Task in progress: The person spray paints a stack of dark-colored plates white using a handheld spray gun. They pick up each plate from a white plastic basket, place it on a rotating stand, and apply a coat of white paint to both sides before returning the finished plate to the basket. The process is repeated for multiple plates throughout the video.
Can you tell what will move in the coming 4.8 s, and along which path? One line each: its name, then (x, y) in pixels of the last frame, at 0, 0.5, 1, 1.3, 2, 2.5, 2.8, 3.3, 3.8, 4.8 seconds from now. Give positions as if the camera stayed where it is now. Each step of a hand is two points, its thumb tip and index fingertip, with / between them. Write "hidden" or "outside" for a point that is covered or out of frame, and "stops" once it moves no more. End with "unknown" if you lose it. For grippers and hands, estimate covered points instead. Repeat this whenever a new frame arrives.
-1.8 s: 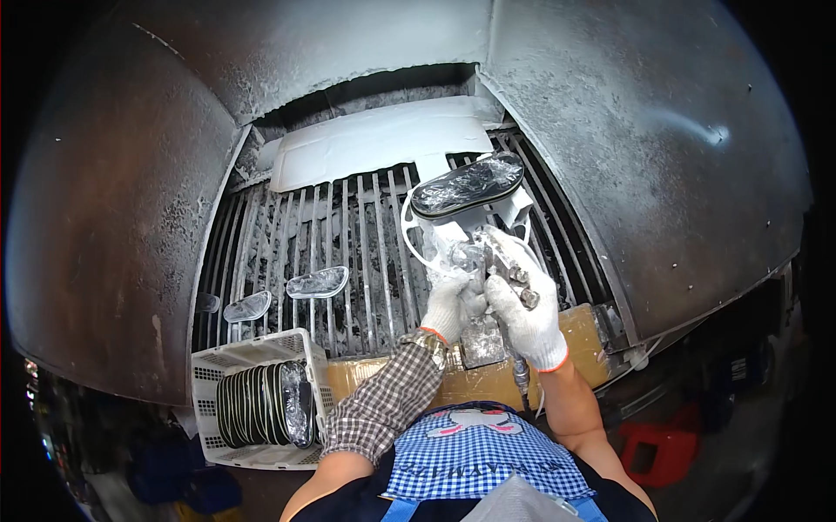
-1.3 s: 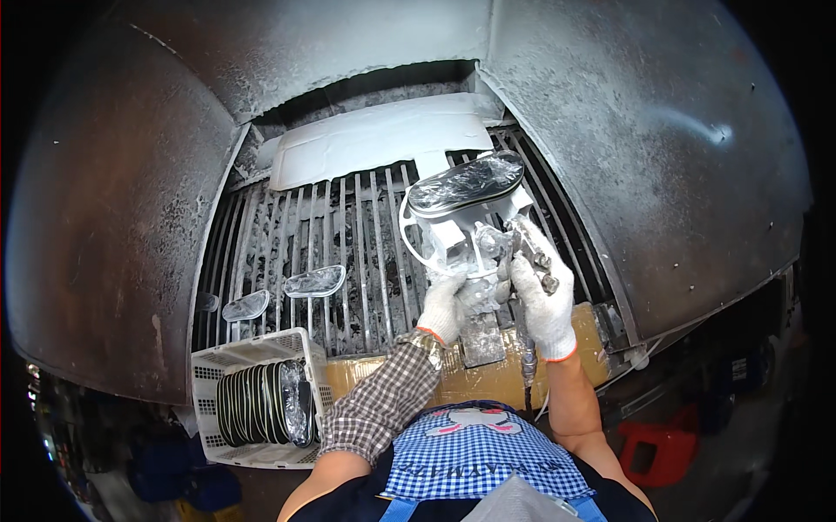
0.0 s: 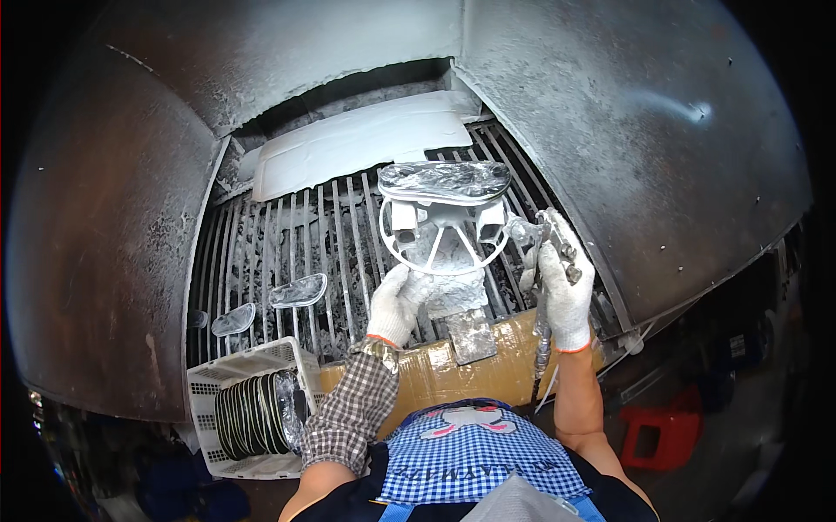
metal spray gun: (549, 241) (565, 244) (561, 270) (567, 260) (536, 267) (524, 239) (515, 246) (533, 227) (534, 228) (547, 242)
film-covered oval plate (shoe sole): (444, 181) (445, 182) (446, 183) (443, 180) (432, 180) (423, 181) (426, 182) (426, 183) (432, 184) (439, 182)
left hand: (400, 269)/(410, 262) (375, 257)/(382, 255) (429, 280)/(439, 274) (428, 272)/(437, 263) (381, 262)/(393, 257) (363, 252)/(372, 249) (358, 249)/(367, 249) (349, 237)/(358, 233) (386, 265)/(401, 267) (366, 259)/(386, 261)
right hand: (541, 247)/(545, 217) (559, 249)/(561, 220) (556, 279)/(556, 244) (562, 268)/(565, 238) (533, 274)/(526, 240) (522, 245)/(522, 214) (510, 259)/(511, 223) (525, 233)/(532, 203) (528, 232)/(534, 204) (542, 245)/(543, 216)

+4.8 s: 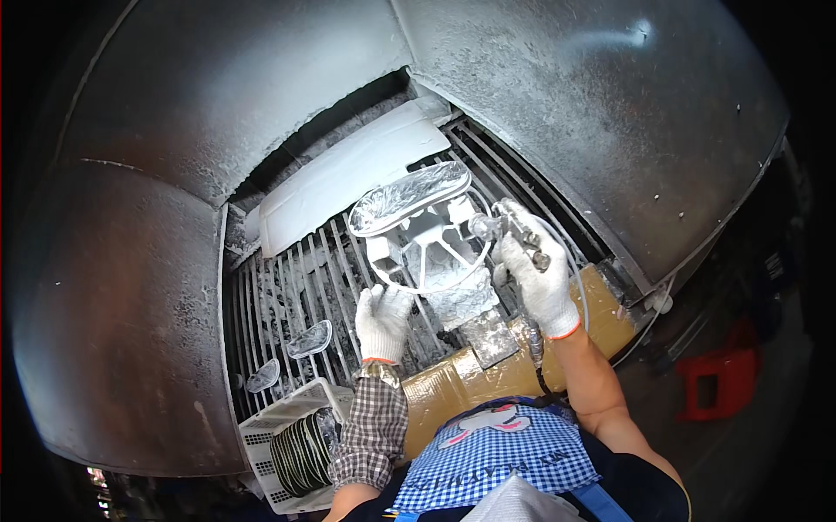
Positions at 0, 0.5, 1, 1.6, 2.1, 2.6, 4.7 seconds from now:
metal spray gun: (512, 235) (554, 237) (552, 249) (530, 270) (499, 260) (532, 238) (552, 322)
film-covered oval plate (shoe sole): (410, 198) (413, 195) (417, 198) (419, 199) (418, 200) (413, 201) (340, 313)
left hand: (361, 291)/(382, 287) (373, 292)/(388, 296) (405, 292)/(427, 282) (368, 294)/(388, 290) (379, 305)/(398, 301) (398, 301)/(416, 299) (337, 314)/(337, 307)
right hand: (504, 242)/(503, 208) (544, 249)/(546, 212) (548, 258)/(546, 222) (524, 281)/(521, 241) (492, 274)/(488, 237) (529, 246)/(532, 208) (548, 327)/(549, 302)

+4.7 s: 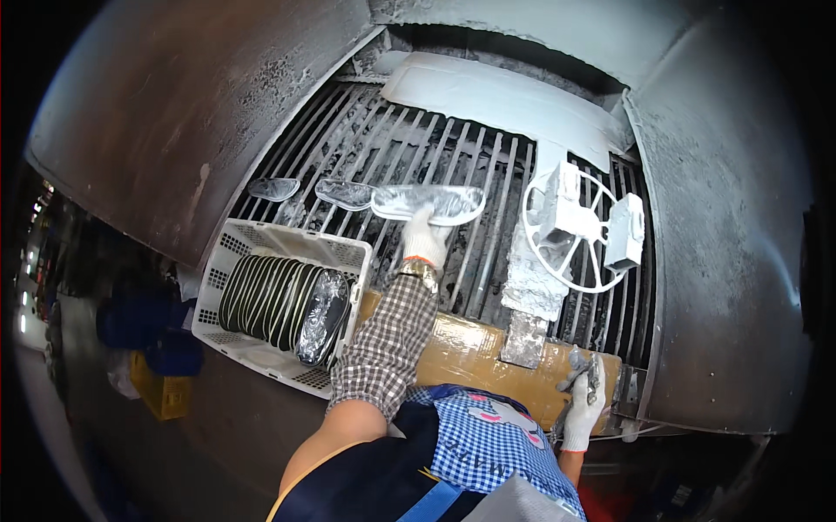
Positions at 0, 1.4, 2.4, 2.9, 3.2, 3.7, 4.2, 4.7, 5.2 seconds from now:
metal spray gun: (584, 375) (573, 366) (570, 364) (572, 370) (573, 372) (586, 383) (587, 380) (586, 378) (613, 346)
film-covered oval plate (shoe sole): (427, 204) (419, 228) stops
film-covered oval plate (shoe sole): hidden (330, 308) (321, 310) (303, 261) (467, 226) (636, 202) (624, 199) (614, 197) (616, 199)
left hand: (428, 203)/(429, 196) (320, 313)/(299, 294) (306, 334)/(290, 316) (258, 292)/(250, 272) (378, 231)/(371, 198) (570, 158)/(571, 139) (565, 163)/(561, 147) (553, 160)/(549, 149) (508, 247)/(507, 242)
right hand: (581, 376)/(592, 358) (563, 369)/(575, 348) (568, 367)/(578, 346) (562, 374)/(576, 353) (566, 374)/(580, 354) (578, 385)/(595, 366) (579, 382)/(593, 365) (580, 380)/(592, 365) (606, 353)/(621, 324)

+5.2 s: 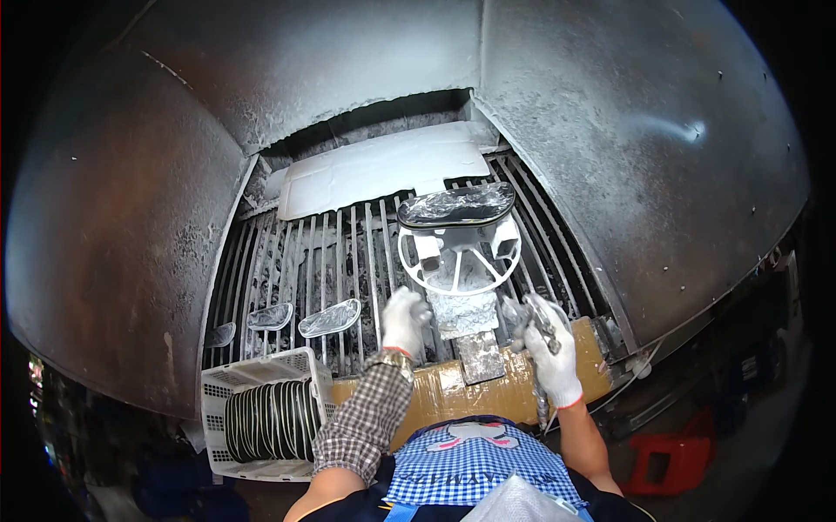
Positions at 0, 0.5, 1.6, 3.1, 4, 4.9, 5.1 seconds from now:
metal spray gun: (533, 321) (472, 270) (528, 268) (577, 267) (561, 278) (518, 260) (519, 255)
left hand: (414, 295)/(412, 291) (452, 300)/(457, 285) (432, 299)/(439, 281) (385, 275)/(389, 267) (420, 290)/(428, 282) (373, 270)/(381, 264) (369, 266)/(377, 260)
right hand: (527, 331)/(531, 298) (464, 282)/(462, 246) (521, 276)/(527, 245) (570, 270)/(574, 243) (556, 284)/(557, 256) (511, 268)/(514, 240) (512, 262)/(515, 235)

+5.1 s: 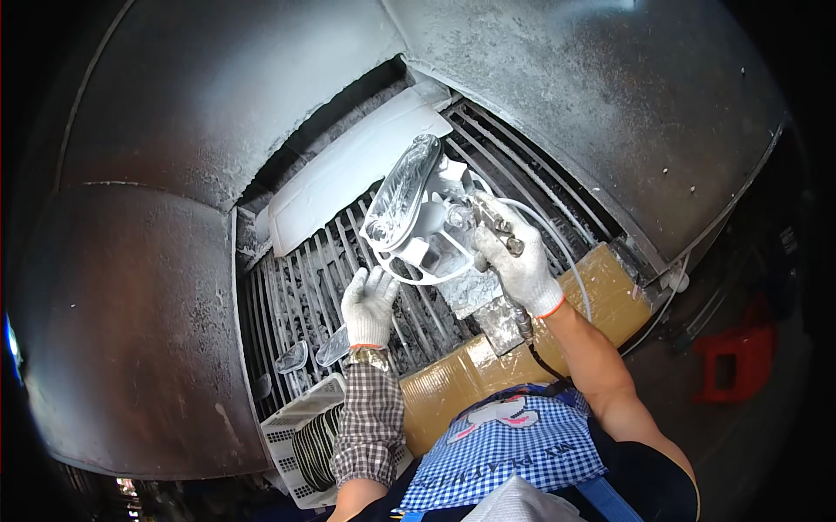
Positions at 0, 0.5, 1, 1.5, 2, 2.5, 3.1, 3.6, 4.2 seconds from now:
metal spray gun: (485, 222) (489, 220) (488, 222) (518, 203) (512, 217) (559, 212) (534, 256) (523, 256) (498, 232)
left hand: (356, 278)/(366, 268) (350, 271)/(358, 264) (409, 288)/(416, 281) (413, 286)/(421, 275) (399, 287)/(410, 277) (380, 285)/(387, 280) (431, 284)/(441, 268) (401, 289)/(413, 271) (372, 281)/(380, 270)
right hand: (476, 235)/(475, 200) (479, 234)/(481, 196) (478, 235)/(479, 196) (506, 215)/(512, 177) (501, 227)/(504, 190) (551, 222)/(550, 186) (532, 267)/(526, 228) (519, 270)/(511, 233) (494, 240)/(490, 205)

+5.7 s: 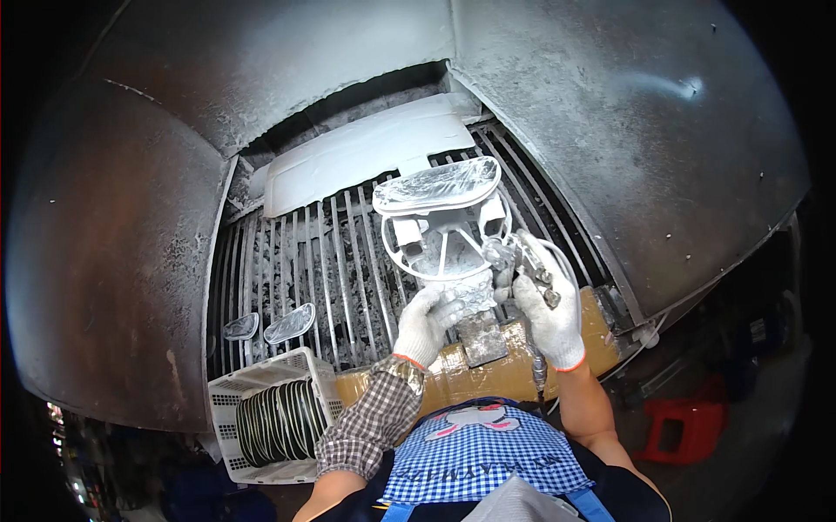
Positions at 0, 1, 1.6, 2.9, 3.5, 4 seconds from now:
metal spray gun: (521, 264) (572, 354) (557, 343) (527, 331) (515, 342) (509, 348)
film-covered oval plate (shoe sole): (436, 187) (397, 201) (373, 314) (350, 283) stops
left hand: (433, 289)/(442, 285) (406, 206)/(410, 198) (376, 315)/(380, 309) (305, 404)/(302, 399) (283, 437)/(259, 435) (307, 439)/(274, 426)
right hand: (514, 279)/(519, 238) (571, 351)/(578, 329) (551, 346)/(554, 325) (522, 333)/(522, 310) (510, 343)/(506, 321) (500, 348)/(499, 326)

